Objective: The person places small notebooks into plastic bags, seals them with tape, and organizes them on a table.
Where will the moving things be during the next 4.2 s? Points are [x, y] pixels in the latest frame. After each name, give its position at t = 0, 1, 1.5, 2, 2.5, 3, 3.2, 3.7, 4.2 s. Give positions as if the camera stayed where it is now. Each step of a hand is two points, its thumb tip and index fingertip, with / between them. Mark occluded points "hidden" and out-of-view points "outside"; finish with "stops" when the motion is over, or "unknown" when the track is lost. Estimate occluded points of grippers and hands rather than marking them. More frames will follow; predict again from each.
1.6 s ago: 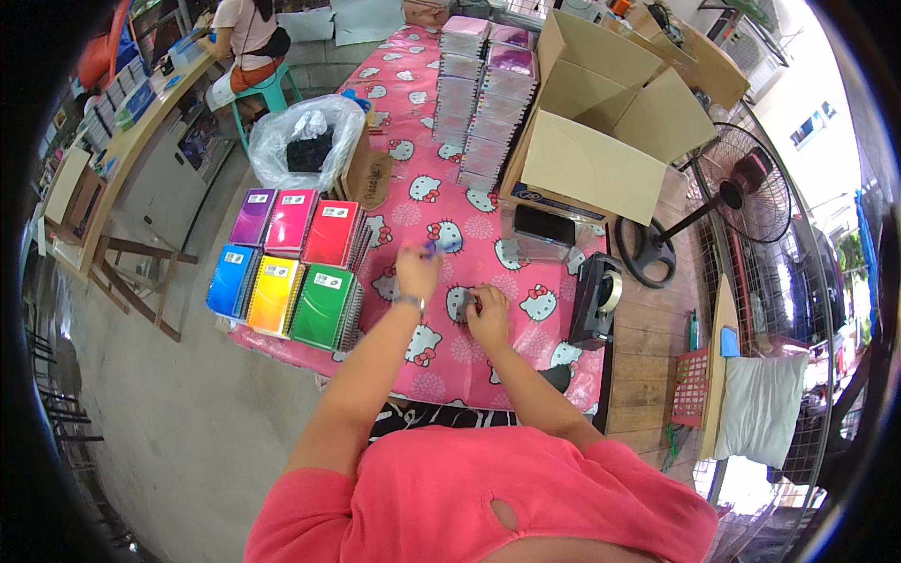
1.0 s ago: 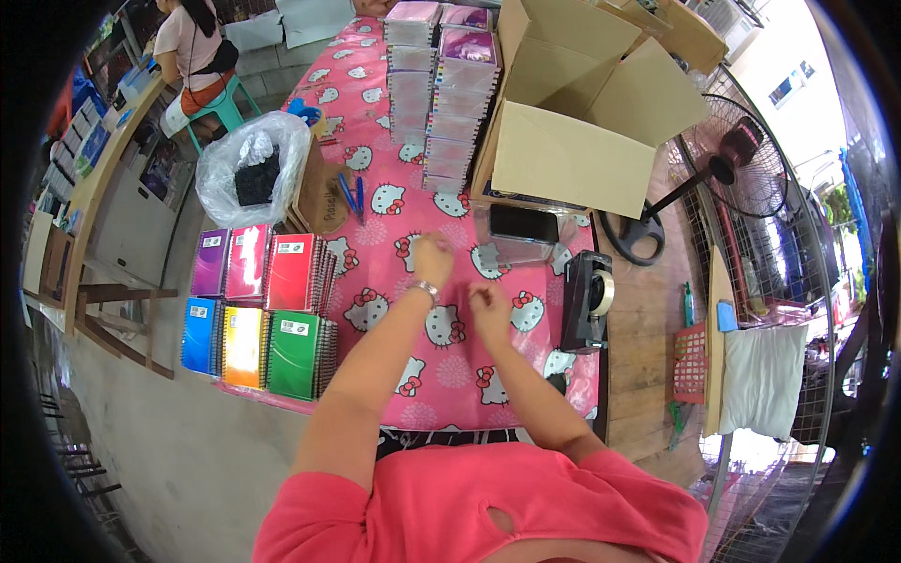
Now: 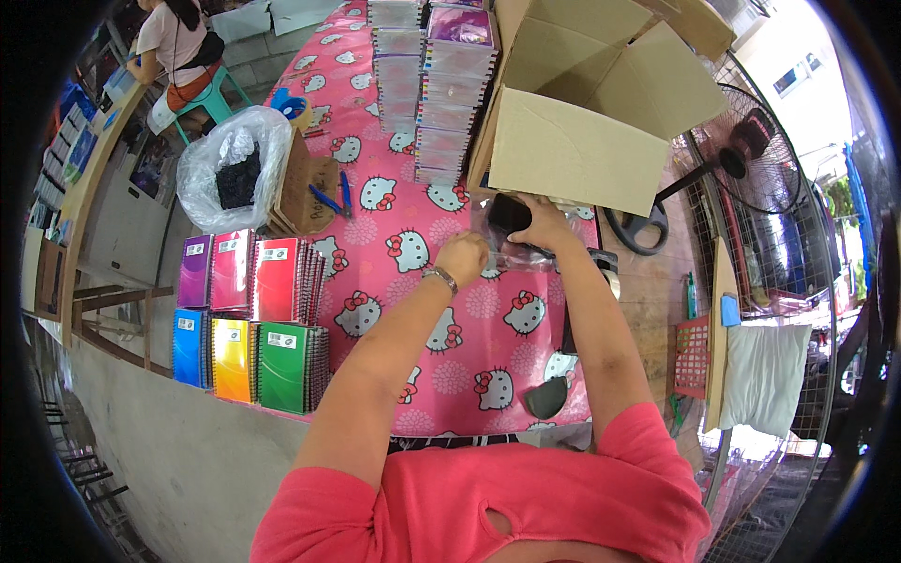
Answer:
black smartphone: [515, 217] [552, 256] [545, 251] [524, 251] [517, 243] [522, 238] [527, 248] stops
bundle of clear plastic bags: [507, 248] [510, 239] [503, 245] [466, 251] [255, 121] [254, 167] stops
single clear plastic bag: hidden hidden hidden hidden [230, 87] [180, 143] [154, 113] [324, 327] [439, 320]
left hand: [484, 254]/[483, 250] [496, 245]/[495, 245] [493, 213]/[485, 222] [437, 227]/[436, 222] [229, 144]/[229, 143] [165, 158]/[164, 153] [146, 152]/[142, 141] [249, 376]/[269, 362] [410, 351]/[415, 360]
right hand: [514, 242]/[524, 197] [561, 239]/[553, 248] [552, 239]/[560, 238] [529, 240]/[538, 232] [508, 262]/[529, 236] [512, 249]/[532, 226] [454, 227]/[467, 206] [287, 191]/[284, 174] [496, 273]/[489, 256]

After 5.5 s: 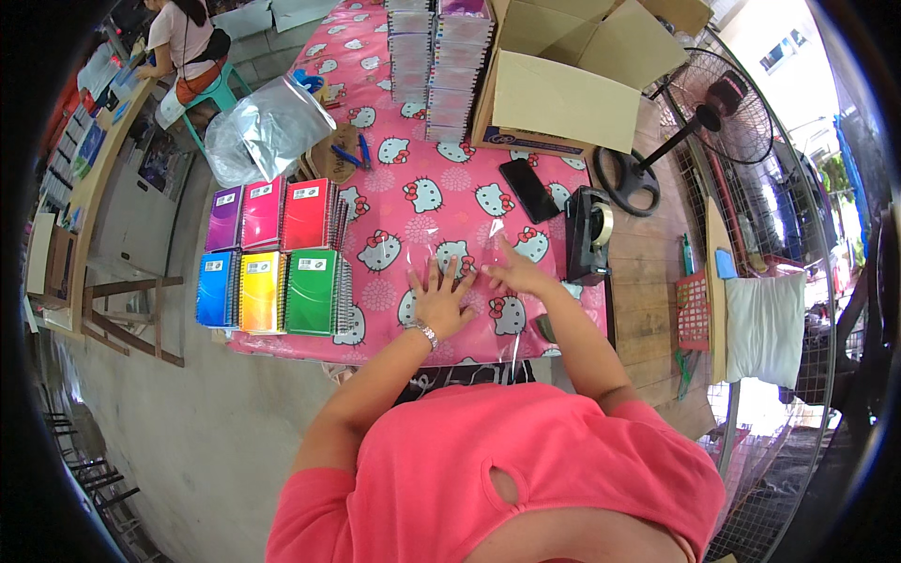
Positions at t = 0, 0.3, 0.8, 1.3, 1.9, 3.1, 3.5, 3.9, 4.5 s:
black smartphone: [528, 190] [531, 188] [509, 198] [544, 184] [544, 186] [544, 186] [540, 180] [502, 221] [551, 163]
single clear plastic bag: [465, 274] [473, 278] [470, 276] [485, 278] [483, 288] hidden [475, 292] [476, 293] [476, 281]
left hand: [470, 311]/[473, 272] [477, 316]/[481, 269] [490, 311]/[495, 259] [499, 311]/[501, 258] [497, 304]/[496, 252] unknown
right hand: [483, 267]/[499, 241] [523, 215]/[545, 193] [520, 196]/[523, 202] [547, 201]/[572, 174] [544, 329]/[560, 309] [377, 183]/[381, 161] [521, 187]/[546, 163] [518, 243]/[481, 211] [510, 161]/[497, 144]

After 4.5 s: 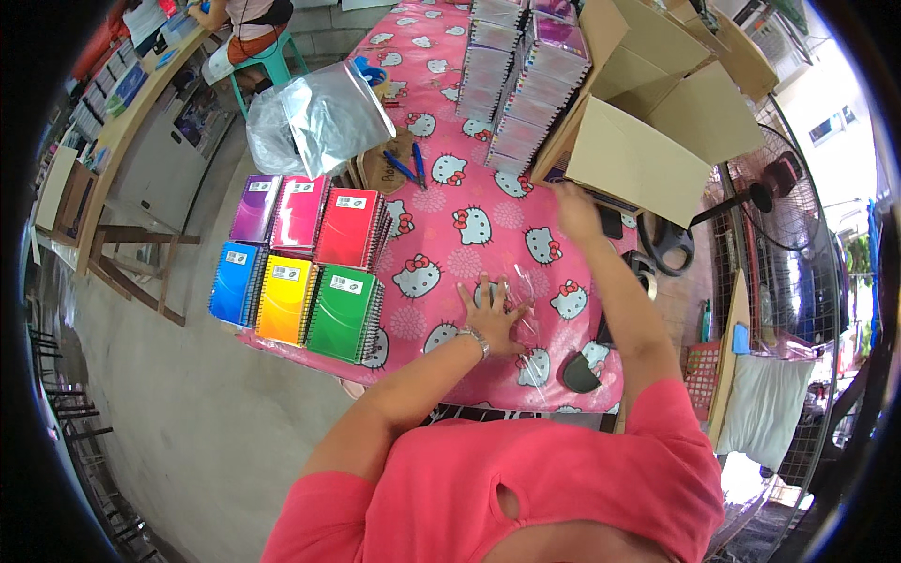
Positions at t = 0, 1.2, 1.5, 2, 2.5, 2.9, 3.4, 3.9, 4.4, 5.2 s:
blue-handled pliers: [411, 167] [544, 291] [543, 291] [554, 285] stops
single clear plastic bag: [504, 321] [506, 338] [504, 341] [502, 342] [500, 352] [417, 388] stops
bunch of assorted spiral notebooks: hidden hidden hidden hidden hidden hidden [268, 203] [264, 202] [274, 283] [298, 381]
left hand: [523, 353]/[529, 301] [526, 350]/[527, 300] [524, 351]/[528, 302] [515, 352]/[520, 310] [491, 380]/[490, 336] [295, 253]/[284, 237] [264, 212]/[249, 199] [255, 215]/[238, 196] [265, 296]/[256, 273] [295, 403]/[291, 375]
right hand: [563, 205]/[553, 184] [547, 292]/[539, 288] [540, 306]/[545, 294] [548, 312]/[555, 280] [545, 317]/[551, 281] [458, 277]/[461, 255] [320, 194]/[348, 186] [319, 194]/[341, 177] [368, 186]/[388, 166] [374, 287]/[388, 265]

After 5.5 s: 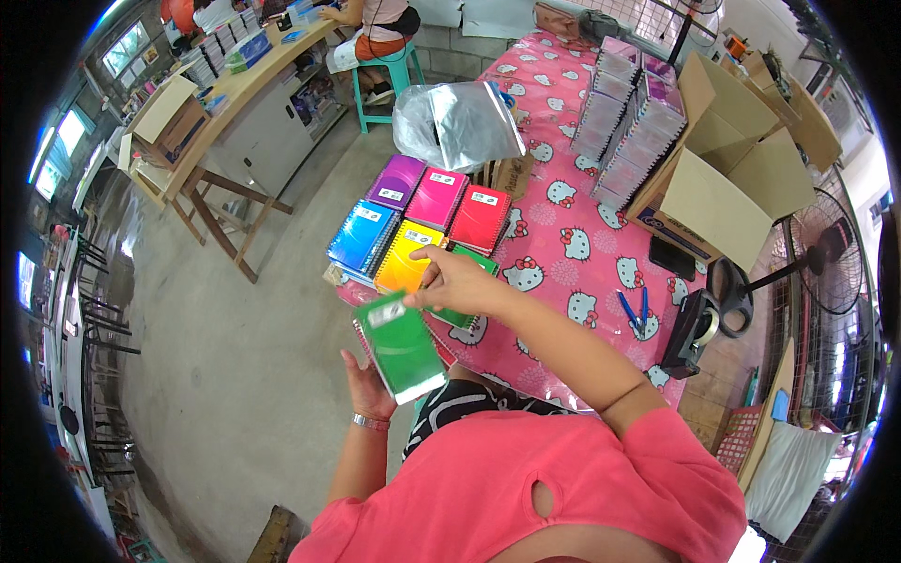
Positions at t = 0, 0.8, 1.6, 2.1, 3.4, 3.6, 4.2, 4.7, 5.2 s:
bunch of assorted spiral notebooks: [401, 349] [383, 345] [390, 356] [536, 354] [425, 363] [495, 340] [545, 349] [531, 358] [527, 367]
left hand: [365, 350]/[388, 334] [329, 357]/[365, 335] [336, 368]/[370, 346] [523, 335]/[531, 335] [410, 360]/[423, 349] [489, 355]/[467, 316] [539, 375]/[535, 322] [530, 384]/[527, 337] [523, 388]/[523, 342]
right hand: [419, 285]/[423, 257] [367, 295]/[368, 263] [385, 289]/[388, 251] [549, 343]/[585, 306] [399, 278]/[404, 235] [511, 361]/[525, 285] [541, 376]/[567, 325] [527, 385]/[553, 340] [521, 388]/[549, 345]

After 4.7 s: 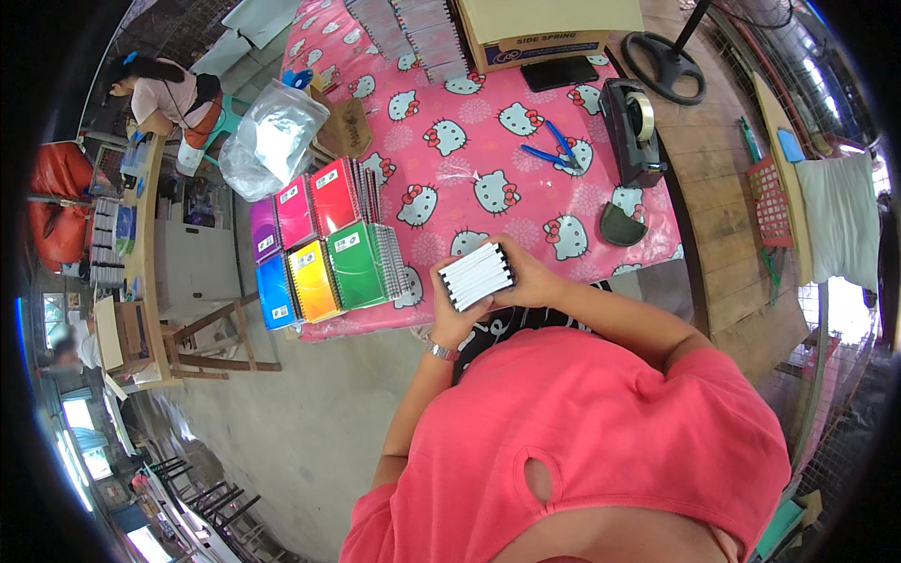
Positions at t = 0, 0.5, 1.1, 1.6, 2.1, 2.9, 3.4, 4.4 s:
bunch of assorted spiral notebooks: [476, 276] [478, 287] [469, 289] [476, 277] [512, 243] stops
left hand: [494, 301]/[457, 261] [491, 307]/[456, 269] [493, 306]/[458, 268] [479, 321]/[453, 270] [481, 325]/[482, 295] [470, 250]/[471, 241] [470, 248]/[471, 239] [484, 319]/[487, 304]
right hand: [491, 303]/[483, 245] [489, 309]/[482, 252] [473, 326]/[452, 246] [468, 309]/[475, 253] [532, 204]/[545, 237] [541, 198]/[545, 230] [541, 222]/[541, 239] [555, 307]/[545, 294]

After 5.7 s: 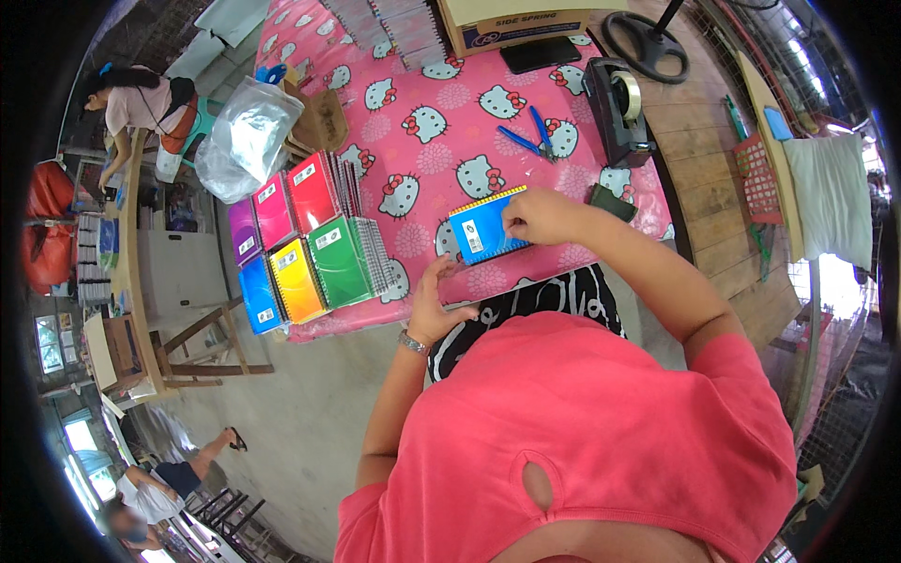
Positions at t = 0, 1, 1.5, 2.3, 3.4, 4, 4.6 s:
single clear plastic bag: [500, 242] [506, 215] [500, 212] [493, 207] [492, 222] [491, 223] [498, 224]
left hand: [460, 279]/[454, 264] [516, 281]/[516, 240] [513, 283]/[516, 243] [517, 286]/[523, 239] [483, 231]/[479, 207] [490, 243]/[490, 210] [487, 229]/[485, 213]
right hand: [514, 234]/[516, 231] [561, 201]/[556, 194] [530, 180]/[524, 202] [483, 178]/[484, 173] [500, 222]/[497, 208] [504, 234]/[499, 220] [512, 280]/[514, 238]

